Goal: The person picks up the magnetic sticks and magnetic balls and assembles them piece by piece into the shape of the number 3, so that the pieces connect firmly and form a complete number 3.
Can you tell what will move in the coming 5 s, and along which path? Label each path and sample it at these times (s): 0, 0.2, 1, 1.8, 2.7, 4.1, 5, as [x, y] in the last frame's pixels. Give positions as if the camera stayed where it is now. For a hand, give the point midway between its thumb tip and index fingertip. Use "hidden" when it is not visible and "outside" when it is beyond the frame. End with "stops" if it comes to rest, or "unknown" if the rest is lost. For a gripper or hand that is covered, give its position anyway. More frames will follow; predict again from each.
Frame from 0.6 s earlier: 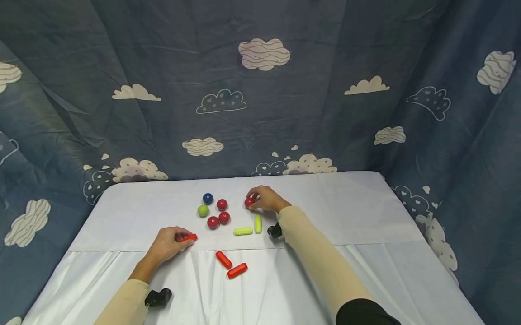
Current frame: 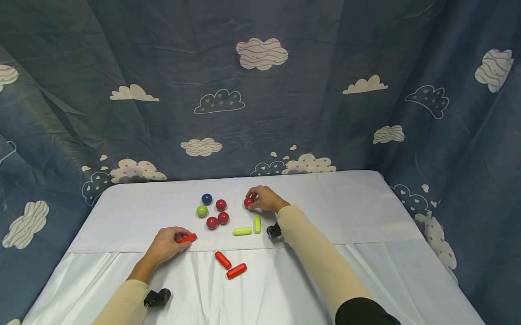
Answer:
red magnetic stick: [188, 238] [187, 238] [210, 243] [247, 282] [244, 286] stops
red magnetic ball: [249, 203] [249, 204] [249, 203] [250, 202] [250, 202] [251, 200] [264, 224]
left hand: [199, 239] [198, 238] [222, 244] [258, 282] [255, 286] stops
right hand: [255, 203] [255, 203] [255, 203] [255, 202] [255, 202] [258, 200] [271, 224]

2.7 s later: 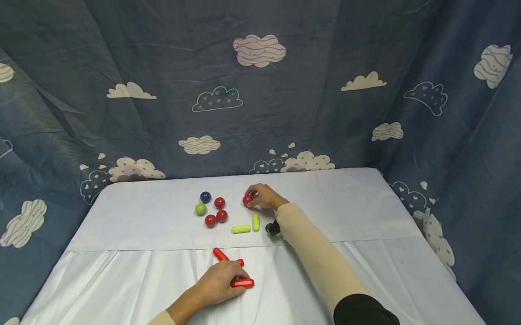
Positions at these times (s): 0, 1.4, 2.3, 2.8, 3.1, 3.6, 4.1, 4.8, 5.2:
red magnetic ball: [248, 200] [250, 198] [262, 222] [266, 249] [265, 261] [262, 274] stops
right hand: [254, 201] [256, 198] [269, 222] [273, 249] [273, 261] [270, 274] stops

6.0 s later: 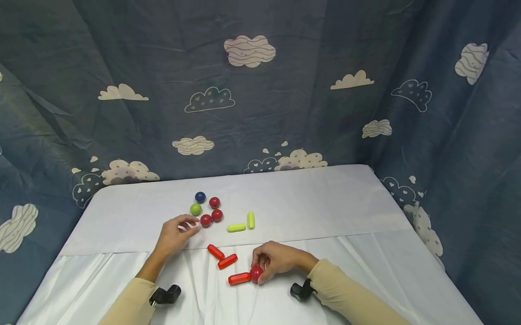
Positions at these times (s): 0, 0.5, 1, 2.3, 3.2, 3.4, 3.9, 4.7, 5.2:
green magnetic ball: [195, 209] [195, 209] [196, 209] [190, 216] [195, 249] [199, 257] [208, 274] [219, 280] [221, 278]
left hand: [207, 224] [202, 210] [206, 209] [202, 213] [208, 246] [211, 256] [221, 272] [231, 278] [233, 277]

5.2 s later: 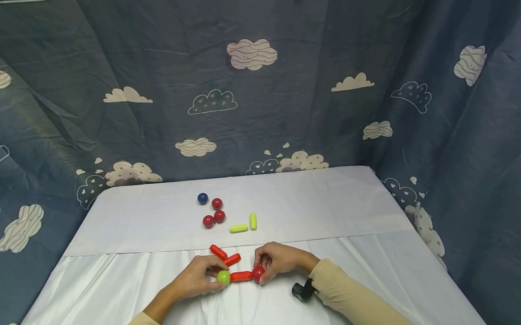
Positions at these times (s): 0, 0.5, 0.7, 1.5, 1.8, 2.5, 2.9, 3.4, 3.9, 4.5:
red magnetic stick: [232, 260] [232, 260] [232, 260] [232, 260] [232, 260] [232, 260] [233, 256] [233, 256] [241, 251] [253, 245]
right hand: [266, 274] [266, 274] [266, 274] [266, 274] [265, 273] [252, 256] [245, 254] [243, 257] [251, 252] [257, 243]

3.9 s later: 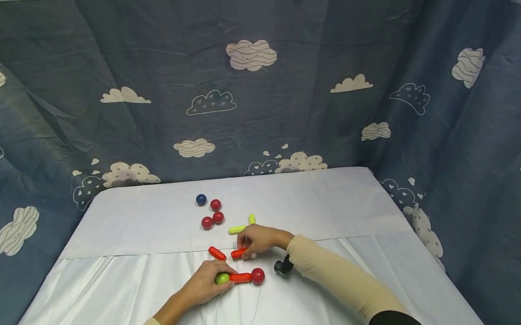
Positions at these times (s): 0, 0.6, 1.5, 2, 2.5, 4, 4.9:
red magnetic stick: [240, 253] [252, 246] [258, 252] [258, 254] stops
right hand: [250, 253] [256, 244] [261, 247] [262, 251] [262, 254] [246, 207] [225, 199]

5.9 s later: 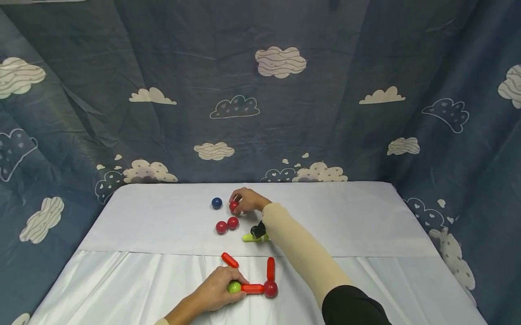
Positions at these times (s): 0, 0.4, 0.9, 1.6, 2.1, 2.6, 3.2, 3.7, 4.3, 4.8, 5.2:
red magnetic ball: [234, 207] [246, 203] [258, 208] [270, 229] [272, 243] [271, 249] stops
right hand: [241, 208] [252, 203] [263, 207] [274, 226] [276, 239] [275, 244] [275, 247] [275, 248] [275, 248] [277, 234] [276, 229]

